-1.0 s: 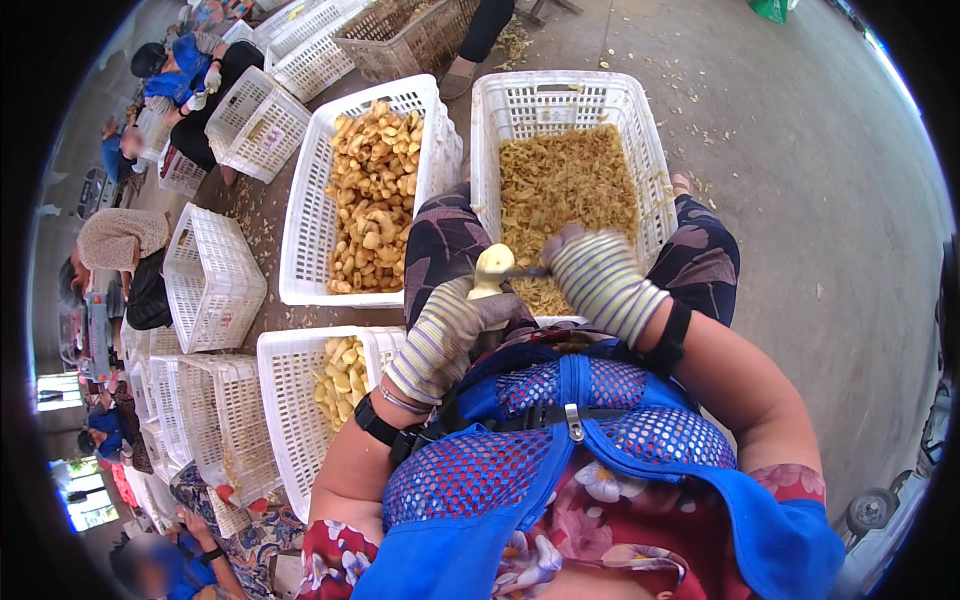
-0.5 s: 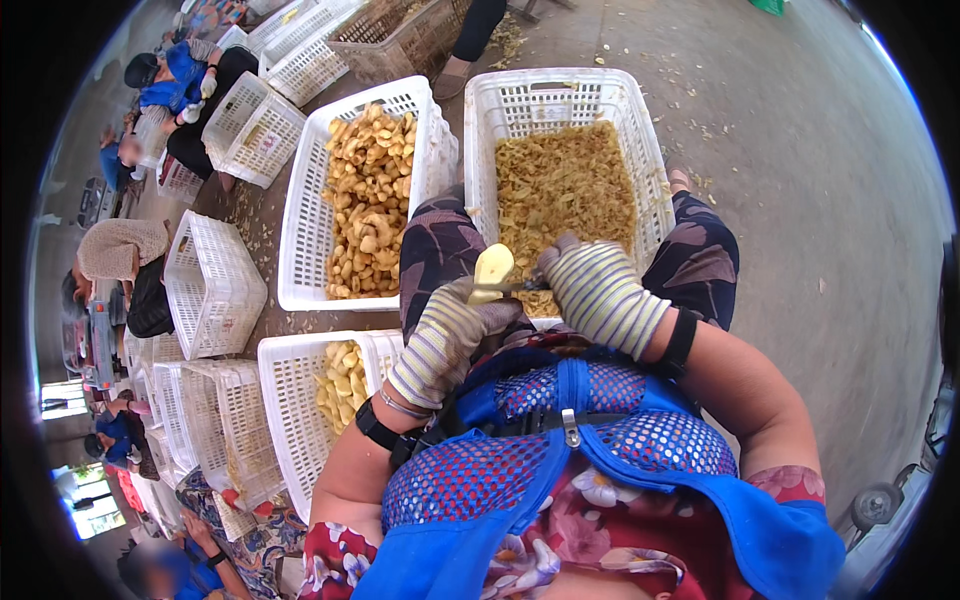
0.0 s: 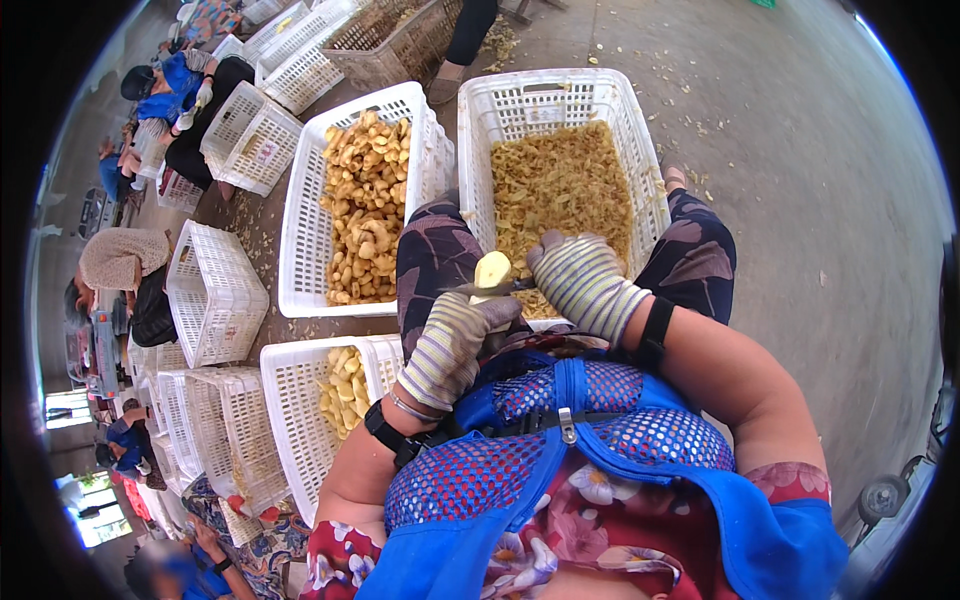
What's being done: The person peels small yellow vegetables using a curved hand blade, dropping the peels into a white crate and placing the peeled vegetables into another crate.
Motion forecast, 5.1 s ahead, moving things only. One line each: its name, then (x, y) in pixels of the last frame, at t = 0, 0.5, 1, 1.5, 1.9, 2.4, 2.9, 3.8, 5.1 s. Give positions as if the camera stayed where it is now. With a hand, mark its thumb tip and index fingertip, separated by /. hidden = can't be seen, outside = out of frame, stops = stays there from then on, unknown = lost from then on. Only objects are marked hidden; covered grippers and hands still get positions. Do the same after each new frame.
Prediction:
peeled yellow ginger piece: (489, 277) (493, 293) (480, 278) (491, 298) (481, 292) (470, 299) (463, 309) (475, 329) (464, 330)
curved dark knife: (516, 285) (523, 276) (553, 211) (609, 139) (563, 172) (510, 207) (496, 231) (519, 212) (551, 166)
round metal scraper: hidden hidden (560, 265) (587, 190) (537, 251) (504, 269) (498, 277) (503, 296) (527, 249)
left hand: (525, 301)/(523, 299) (522, 301)/(521, 303) (520, 306)/(516, 287) (521, 323)/(511, 296) (489, 308)/(486, 276) (470, 306)/(468, 282) (473, 319)/(466, 288) (507, 360)/(519, 329) (475, 341)/(494, 334)
right hand: (552, 278)/(552, 267) (555, 259)/(557, 248) (564, 258)/(574, 236) (581, 192)/(594, 173) (546, 242)/(551, 221) (518, 249)/(526, 224) (511, 256)/(522, 232) (511, 288)/(507, 276) (534, 241)/(535, 214)

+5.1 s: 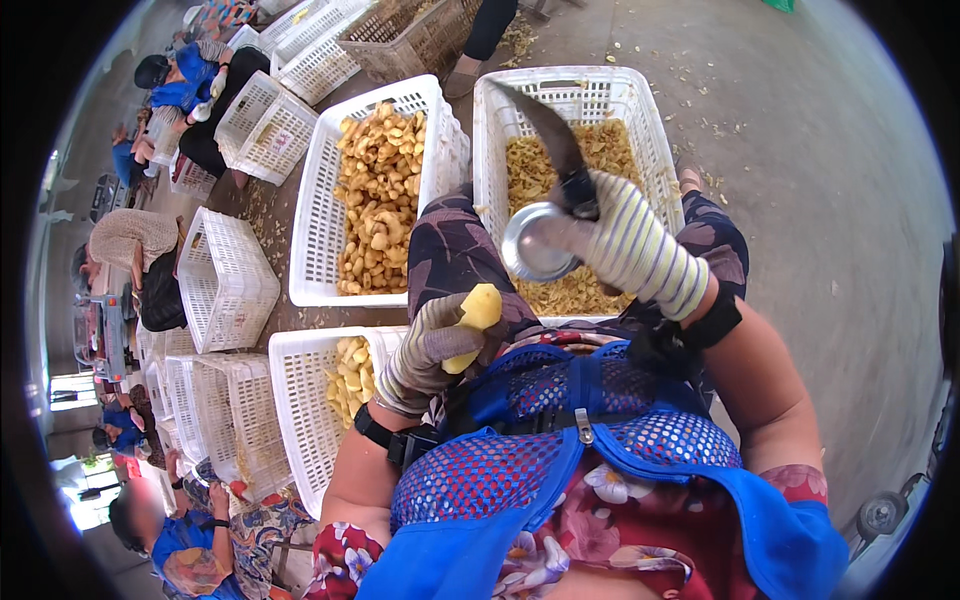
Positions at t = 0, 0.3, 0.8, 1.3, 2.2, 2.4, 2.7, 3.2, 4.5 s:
peeled yellow ginger piece: (474, 322) (487, 341) (475, 318) (464, 332) (494, 307) (489, 291) (499, 302) (475, 306) (481, 304)
curved dark knife: (567, 160) (584, 164) (544, 194) (600, 176) (555, 211) (572, 194) (609, 179) (625, 179) (554, 196)
round metal scraper: (540, 243) (576, 220) (538, 246) (565, 232) (525, 267) (538, 253) (584, 226) (590, 235) (524, 260)
left hand: (485, 334)/(504, 328) (493, 344)/(516, 339) (487, 319)/(516, 310) (474, 318)/(515, 309) (531, 320)/(517, 289) (518, 315)/(513, 291) (511, 321)/(521, 305) (498, 330)/(514, 312) (467, 309)/(503, 313)
right hand: (547, 235)/(550, 209) (571, 218)/(578, 193) (540, 254)/(543, 217) (572, 238)/(572, 220) (536, 248)/(532, 252) (544, 256)/(544, 246) (584, 229)/(593, 218) (596, 240)/(603, 233) (551, 247)/(558, 227)

